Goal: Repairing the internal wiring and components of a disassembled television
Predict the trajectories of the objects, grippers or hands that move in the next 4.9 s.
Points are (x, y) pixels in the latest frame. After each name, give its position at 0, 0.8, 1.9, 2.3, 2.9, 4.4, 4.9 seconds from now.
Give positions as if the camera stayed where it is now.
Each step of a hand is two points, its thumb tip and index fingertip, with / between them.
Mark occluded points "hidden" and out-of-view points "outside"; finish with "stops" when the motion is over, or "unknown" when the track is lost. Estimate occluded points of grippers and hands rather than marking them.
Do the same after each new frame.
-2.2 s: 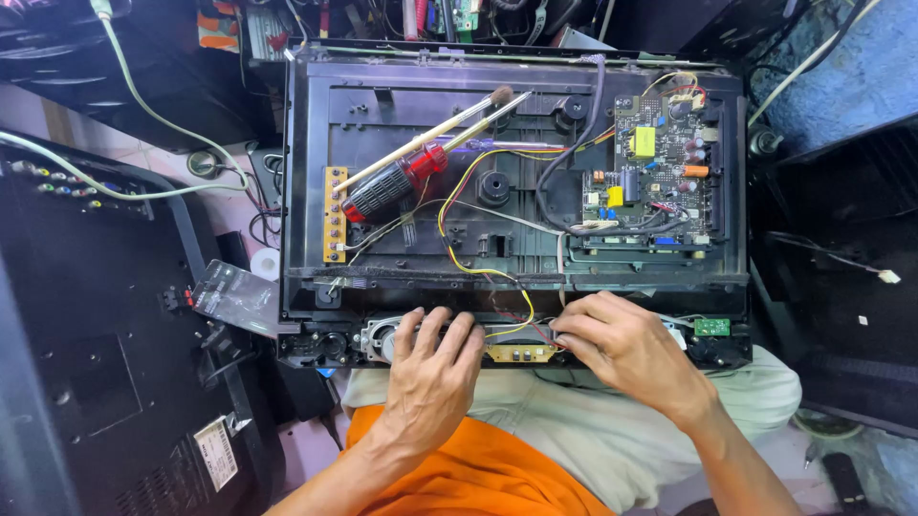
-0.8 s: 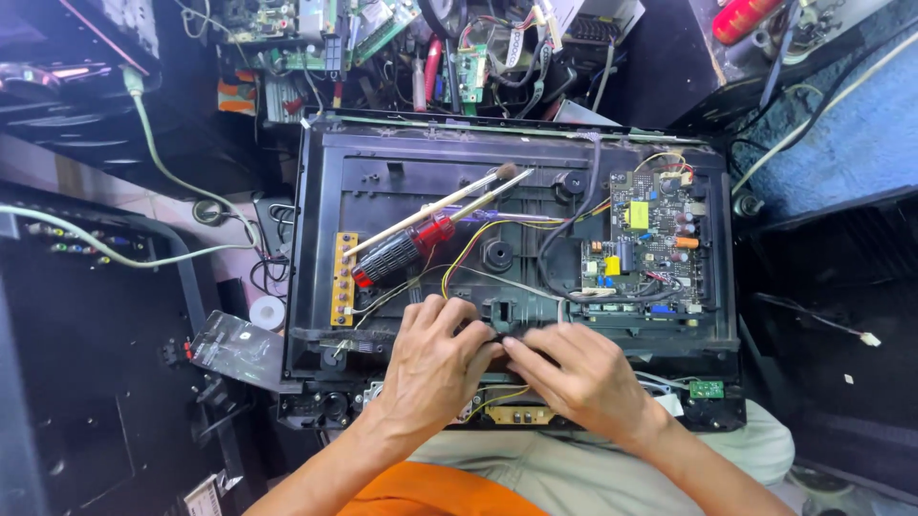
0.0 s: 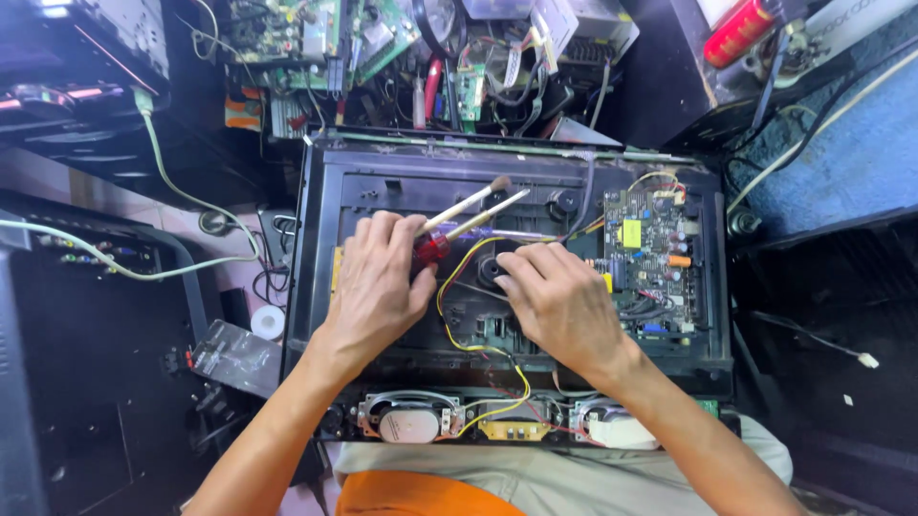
large screwdriver with red and black handle: (429, 248) (447, 234) (469, 272) (468, 289) (449, 275) (481, 146) (583, 109)
thin wooden-handled brush: (435, 221) (470, 216) (497, 231) (503, 254) (484, 241) (516, 118) (613, 63)
small purple screwdriver: (495, 234) hidden (524, 236) (507, 247) (494, 232) (530, 105) (620, 62)
left hand: (431, 272)/(422, 221) (452, 247)/(452, 212) (491, 291)/(489, 275) (484, 313)/(486, 291) (474, 298)/(470, 279) (509, 152)/(505, 144) (623, 110)/(605, 104)
right hand: (500, 275)/(501, 258) (486, 264)/(495, 245) (487, 255)/(492, 249) (492, 256)/(482, 264) (475, 251)/(469, 250) (507, 123)/(511, 103) (612, 84)/(624, 76)

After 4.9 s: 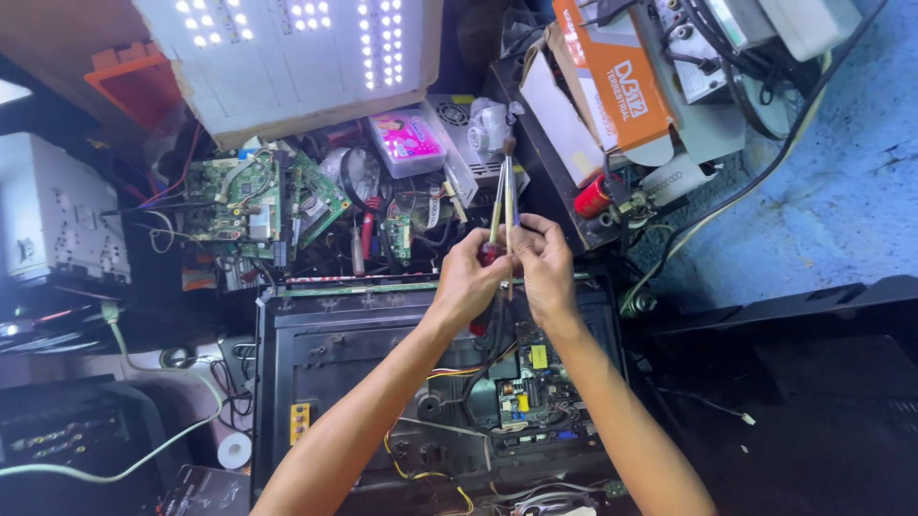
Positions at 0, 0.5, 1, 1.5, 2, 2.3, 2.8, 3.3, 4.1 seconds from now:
large screwdriver with red and black handle: (491, 254) (518, 208) (518, 171) (522, 143) (521, 138) (515, 147) (452, 255) (331, 432) (359, 448)
thin wooden-handled brush: (509, 215) (532, 177) (533, 145) (535, 126) (534, 129) (535, 140) stops
small purple screwdriver: (515, 212) (547, 196) (552, 184) (558, 160) (553, 155) (554, 168) stops
left hand: (520, 259)/(508, 246) (546, 214)/(534, 205) (550, 171)/(534, 166) (551, 144)/(533, 140) (544, 139)/(532, 134) (542, 148)/(530, 143) (488, 257)/(465, 249) (344, 442)/(335, 430) (369, 464)/(363, 434)
right hand: (511, 231)/(522, 216) (548, 222)/(552, 199) (556, 213)/(551, 204) (557, 201)/(558, 172) (538, 211)/(556, 177) (543, 210)/(546, 185) (540, 282)/(533, 273) (488, 418)/(486, 394) (492, 430)/(487, 403)

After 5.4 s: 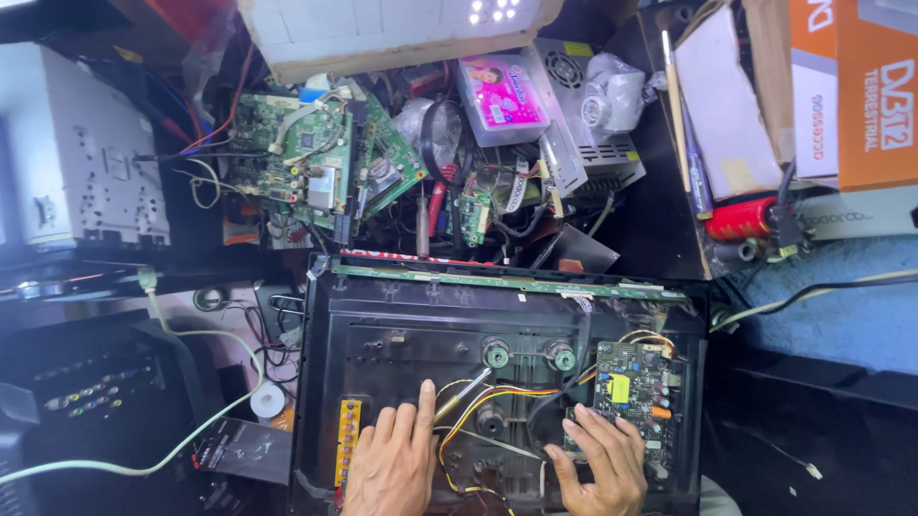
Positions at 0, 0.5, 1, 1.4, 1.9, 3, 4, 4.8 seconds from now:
large screwdriver with red and black handle: (429, 423) (436, 420) (435, 435) (439, 443) (432, 479) (422, 496) stops
left hand: (437, 439)/(425, 383) (436, 441)/(429, 384) (434, 452)/(432, 395) (439, 462)/(436, 406) (456, 470)/(432, 416) (563, 444)/(572, 437) stops
right hand: (548, 448)/(565, 427) (581, 444)/(583, 422) (619, 385)/(620, 364) (565, 458)/(575, 413) (601, 440)/(581, 410) (610, 447)/(599, 408) (624, 382)/(614, 358) (643, 373)/(616, 355)

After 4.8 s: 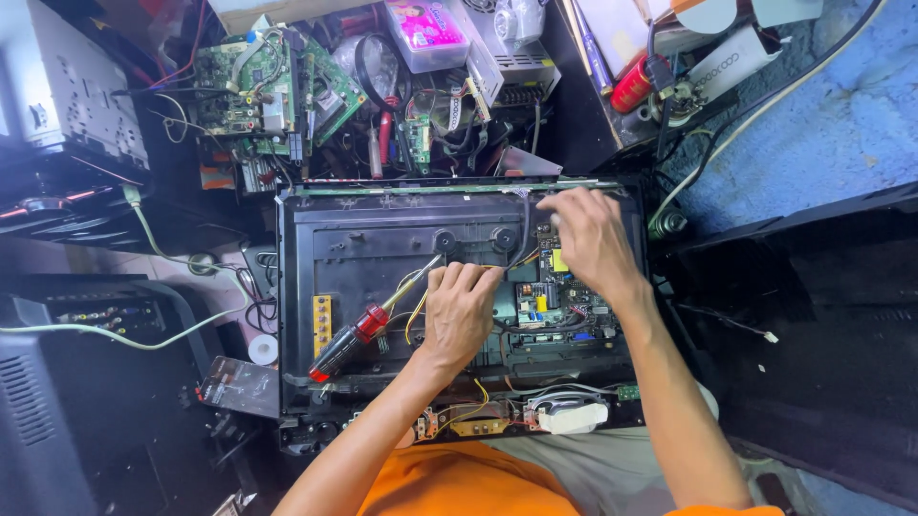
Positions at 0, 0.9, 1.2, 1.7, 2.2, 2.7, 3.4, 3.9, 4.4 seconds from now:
left hand: (490, 280)/(501, 274) (492, 302)/(501, 266) (495, 290)/(506, 270) (506, 285)/(518, 277) (512, 292)/(519, 290) (510, 292)/(517, 286) (507, 292)/(516, 285) (511, 289)/(501, 280) (509, 291)/(500, 278)
right hand: (558, 210)/(538, 205) (552, 248)/(532, 231) (566, 267)/(555, 241) (563, 266)/(557, 240) (547, 221)/(529, 206) (549, 221)/(532, 210) (549, 218)/(531, 213) (544, 221)/(531, 212) (556, 221)/(532, 200)

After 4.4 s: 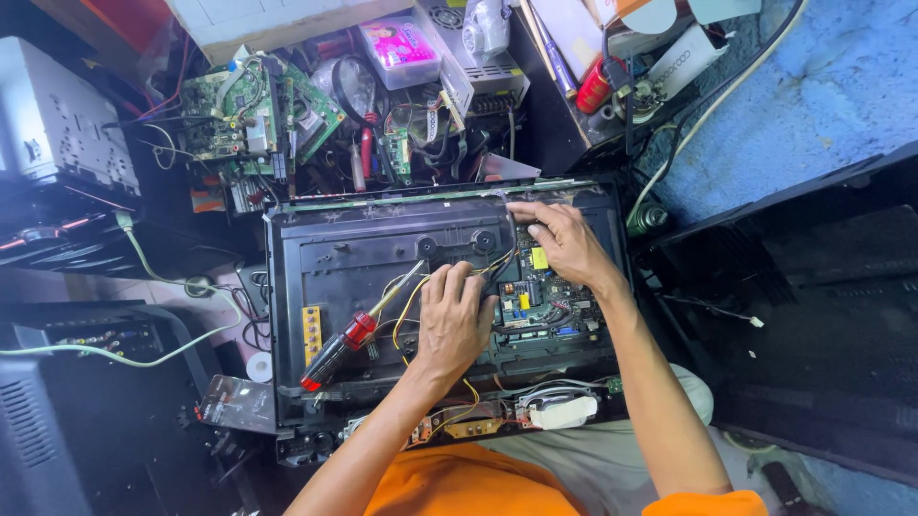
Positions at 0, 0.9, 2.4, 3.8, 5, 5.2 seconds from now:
large screwdriver with red and black handle: (359, 330) (361, 329) (570, 178) (597, 190) (581, 181) (580, 181)
left hand: (492, 294)/(481, 282) (364, 348)/(359, 306) (583, 199)/(562, 160) (591, 221)/(597, 160) (586, 211)/(580, 156) (585, 209)/(583, 152)
right hand: (533, 225)/(509, 206) (534, 224)/(516, 220) (536, 221)/(535, 234) (552, 239)/(541, 242) stops

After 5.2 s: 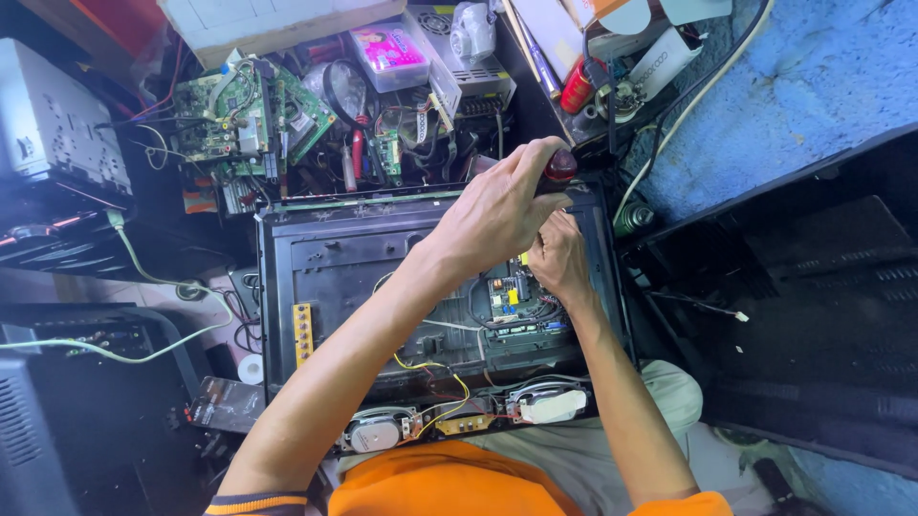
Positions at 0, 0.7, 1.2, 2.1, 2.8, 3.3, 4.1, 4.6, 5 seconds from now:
large screwdriver with red and black handle: (558, 172) (557, 185) (566, 182) (556, 181) (555, 179) (555, 174) (555, 175) (553, 171) (501, 152)
left hand: (565, 201)/(563, 145) (541, 201)/(600, 142) (583, 205)/(586, 143) (580, 210)/(584, 137) (581, 203)/(583, 124) (594, 208)/(594, 128) (572, 204)/(583, 113) (570, 197)/(570, 124) (533, 156)/(502, 101)
right hand: (536, 227)/(526, 234) (528, 229)/(525, 227) (539, 235)/(531, 237) (529, 226)/(532, 239) (523, 226)/(526, 229) (523, 235)/(525, 229) (510, 236)/(518, 221) (507, 228)/(519, 221) (524, 218)/(522, 211)

